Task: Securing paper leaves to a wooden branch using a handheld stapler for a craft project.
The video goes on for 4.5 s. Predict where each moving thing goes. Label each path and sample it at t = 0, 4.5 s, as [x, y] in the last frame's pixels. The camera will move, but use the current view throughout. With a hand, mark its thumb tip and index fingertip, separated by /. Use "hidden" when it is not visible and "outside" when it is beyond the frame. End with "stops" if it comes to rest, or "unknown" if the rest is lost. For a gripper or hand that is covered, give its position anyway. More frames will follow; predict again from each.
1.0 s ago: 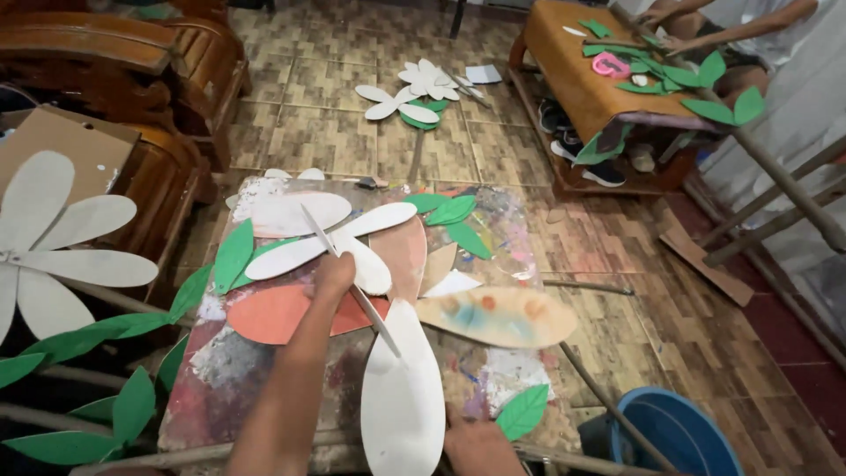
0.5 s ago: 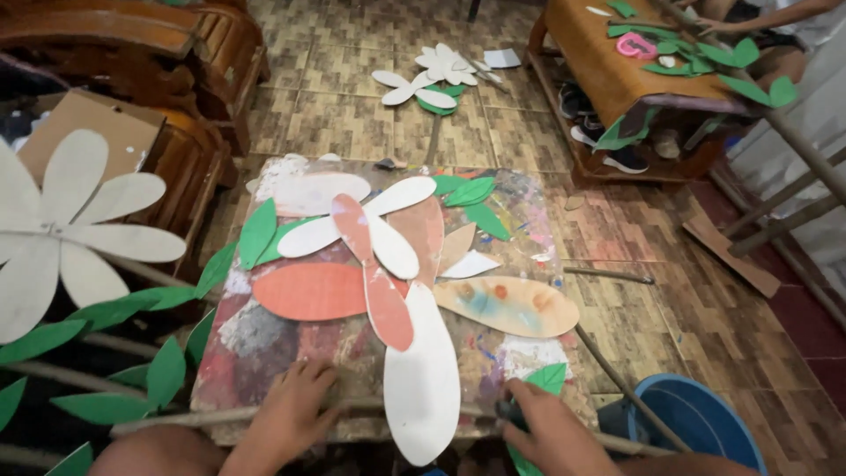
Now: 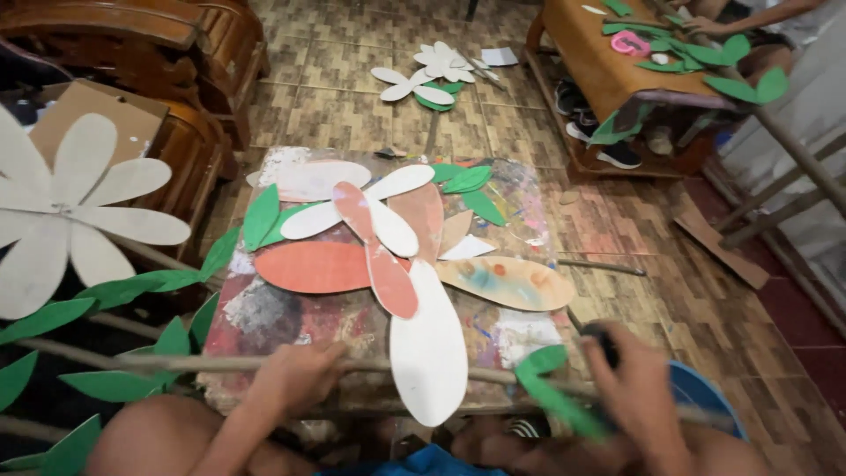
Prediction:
long wooden branch with leaves: [377, 366] [741, 404]
black-handled screwdriver: [601, 344] [547, 343]
left hand: [341, 367]/[334, 356] [289, 441]/[285, 422]
right hand: [589, 348]/[595, 330] [533, 362]/[522, 343]

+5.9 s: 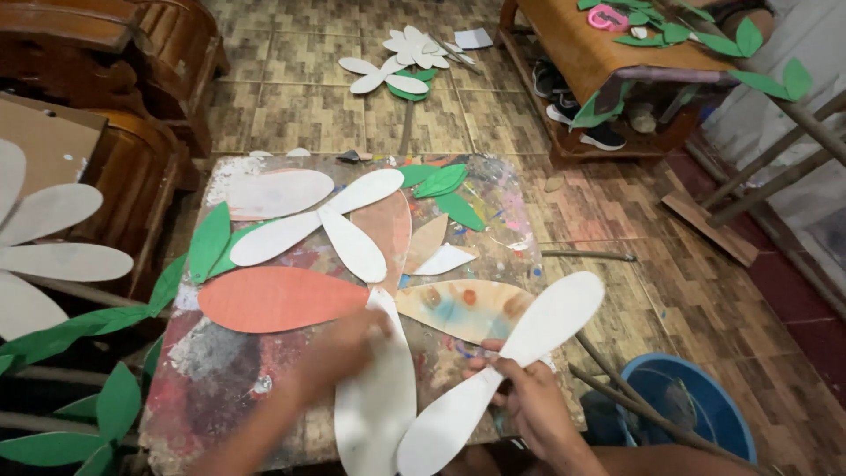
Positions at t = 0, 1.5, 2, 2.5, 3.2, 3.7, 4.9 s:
white double-petal cutout with red back: [500, 366] [475, 367] [455, 392] [447, 401] [458, 388] [472, 387] [469, 389]
white double-petal cutout: [324, 212] [367, 394] [385, 411] [405, 415] [414, 407] [416, 397] [391, 382]
single white petal cutout: [356, 249] [308, 457] [279, 417] [305, 391] [335, 404] [337, 408] [317, 390]
left hand: [369, 345]/[386, 334] [363, 402]/[377, 387] [352, 439]/[365, 391] [371, 432]/[382, 384] [385, 434]/[390, 387] [392, 431]/[390, 385] [352, 417]/[364, 371]
right hand: [499, 360]/[483, 345] [490, 380]/[481, 357] [471, 411]/[450, 368] [457, 419]/[445, 392] [454, 411]/[456, 374] [479, 385]/[459, 376] [482, 395]/[469, 394]

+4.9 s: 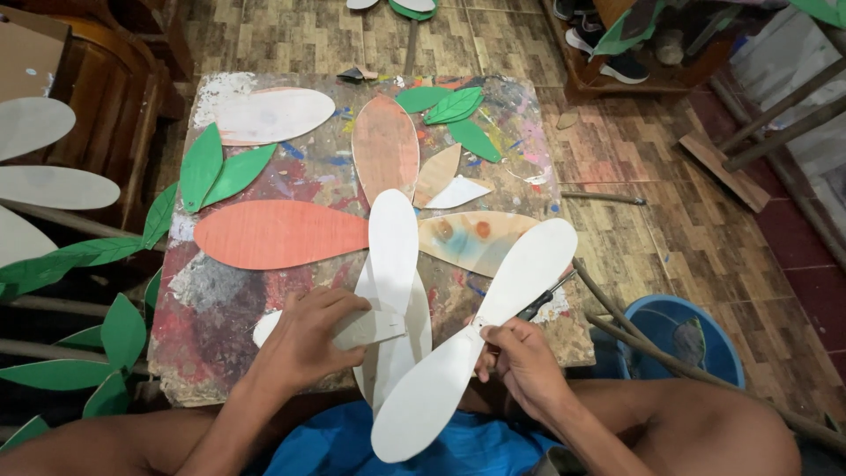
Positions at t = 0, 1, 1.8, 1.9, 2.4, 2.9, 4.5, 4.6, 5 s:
white double-petal cutout with red back: [477, 329] [471, 335] [476, 278] stops
single white petal cutout: [317, 329] [327, 331] [299, 343] [307, 335] [340, 331] stops
black-handled screwdriver: [543, 299] [543, 299] [543, 299] [540, 305] [444, 380] outside outside outside [589, 469]
left hand: [354, 355]/[366, 310] [365, 359]/[368, 321] [366, 348]/[363, 303] [373, 342]/[367, 298] [411, 384]/[441, 343] [322, 403]/[338, 374] [415, 469]/[409, 463] [430, 443]/[435, 439] [548, 387]/[571, 395]
right hand: [488, 335]/[475, 334] [468, 336]/[451, 341] [538, 288]/[559, 313] [516, 296]/[559, 338] [462, 376]/[455, 394] [508, 453]/[500, 429] unknown

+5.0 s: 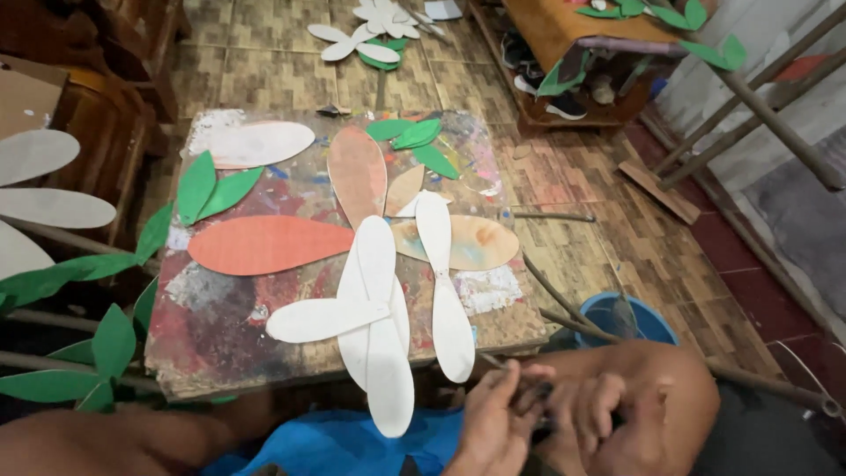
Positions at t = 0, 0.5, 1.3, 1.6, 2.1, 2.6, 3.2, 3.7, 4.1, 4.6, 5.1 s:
white double-petal cutout: [381, 309] [381, 309] [381, 309] [381, 309] [381, 309] [385, 327] [379, 325] [381, 321] [385, 314] stops
single white petal cutout: [325, 319] [325, 319] [325, 319] [325, 319] [325, 319] [320, 346] [316, 358] stops
black-handled screwdriver: [526, 397] [551, 431] [474, 333] [479, 326] [430, 343] [404, 335] [396, 334] [396, 332] [398, 335] [407, 346] [397, 332]
left hand: [510, 368]/[529, 372] [542, 459]/[546, 448] [458, 374]/[458, 367] [455, 376]/[455, 363] [421, 375]/[423, 354] [374, 348]/[365, 318] [381, 350]/[370, 326] [381, 351]/[371, 324] [381, 350]/[372, 322] [379, 355]/[370, 327] [378, 356]/[370, 327]
right hand: [660, 381]/[596, 419] [568, 270]/[554, 312] [566, 290]/[574, 330] [540, 292]/[548, 318] [454, 369]/[452, 378] [423, 368]/[420, 346] [417, 369]/[408, 352] [417, 366]/[405, 356] [414, 384]/[405, 358] [413, 363]/[403, 346] [404, 372]/[394, 341]

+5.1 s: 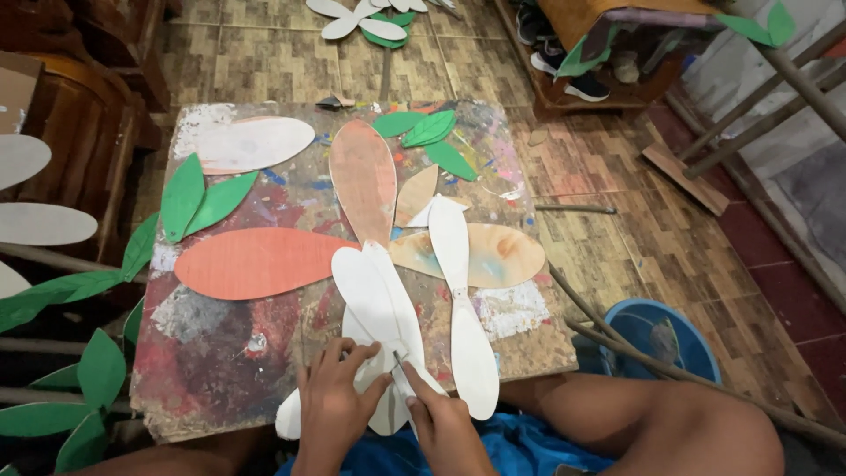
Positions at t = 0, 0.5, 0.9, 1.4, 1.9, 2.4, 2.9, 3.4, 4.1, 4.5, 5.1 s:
black-handled screwdriver: [411, 389] [417, 389] [419, 391] [430, 395] [406, 381] [409, 379] [414, 380] [412, 370] [411, 370] [425, 388] [415, 372]
green paper leaf pair: hidden hidden [415, 305] [419, 283] [342, 202] [291, 193] stops
left hand: [386, 385]/[377, 352] [388, 383]/[376, 352] [389, 382]/[377, 351] [415, 314]/[384, 271] [305, 218]/[272, 193] [297, 261]/[274, 228] [335, 286]/[338, 268] [381, 328]/[377, 293] stops
right hand: [415, 408]/[404, 371] [416, 401]/[407, 369] [418, 397]/[408, 365] [420, 399]/[405, 397] [412, 393]/[400, 365] [413, 393]/[402, 365] [416, 390]/[408, 359] [416, 392]/[404, 362] [419, 387]/[402, 357] stops

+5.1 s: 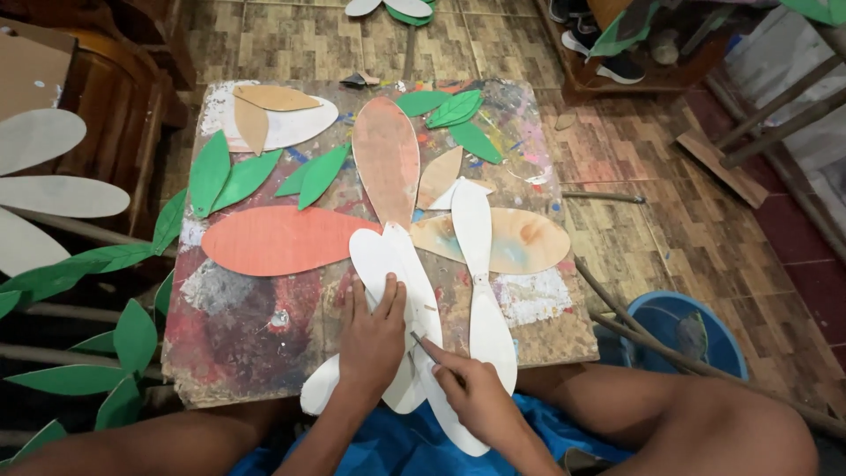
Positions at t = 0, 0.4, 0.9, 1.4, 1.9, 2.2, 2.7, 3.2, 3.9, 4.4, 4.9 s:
white double-petal cutout with red back: [481, 279] [481, 279] [481, 279] [481, 279] [481, 279] [481, 279] [481, 279] [481, 279] [481, 279] [472, 292] [475, 318]
white double-petal cutout: [411, 333] [412, 332] [413, 332] [413, 333] [417, 340] [418, 328] [418, 328] [416, 329] [398, 329] [401, 304] [404, 261]
single white petal cutout: [340, 374] [340, 373] [340, 374] [341, 375] [339, 376] [339, 368] [284, 302] stops
black-handled screwdriver: [434, 360] [432, 360] [431, 360] [444, 374] [524, 328] [495, 312] [521, 322] [535, 287] [523, 291] hidden hidden
large multicolored four-petal flower: [394, 227] [394, 227] [394, 227] [394, 227] [394, 227] [394, 227] [394, 227] [394, 227] [401, 221] [396, 201] [391, 174]
left hand: [399, 320]/[399, 284] [402, 321]/[400, 284] [402, 321]/[402, 286] [399, 320]/[402, 286] [398, 312]/[402, 282] [402, 316]/[392, 295] [340, 319]/[340, 286] [414, 335]/[393, 313] [421, 349]/[376, 317] [425, 320]/[381, 296] [426, 269]/[383, 246]
right hand: [438, 372]/[421, 346] [442, 380]/[426, 350] [436, 379]/[425, 345] [443, 365]/[427, 340] [540, 311]/[514, 274] [492, 322]/[490, 289] [515, 328]/[523, 311] [536, 314]/[541, 280] [532, 315]/[534, 295] [473, 337]/[492, 317] [455, 394]/[453, 386]

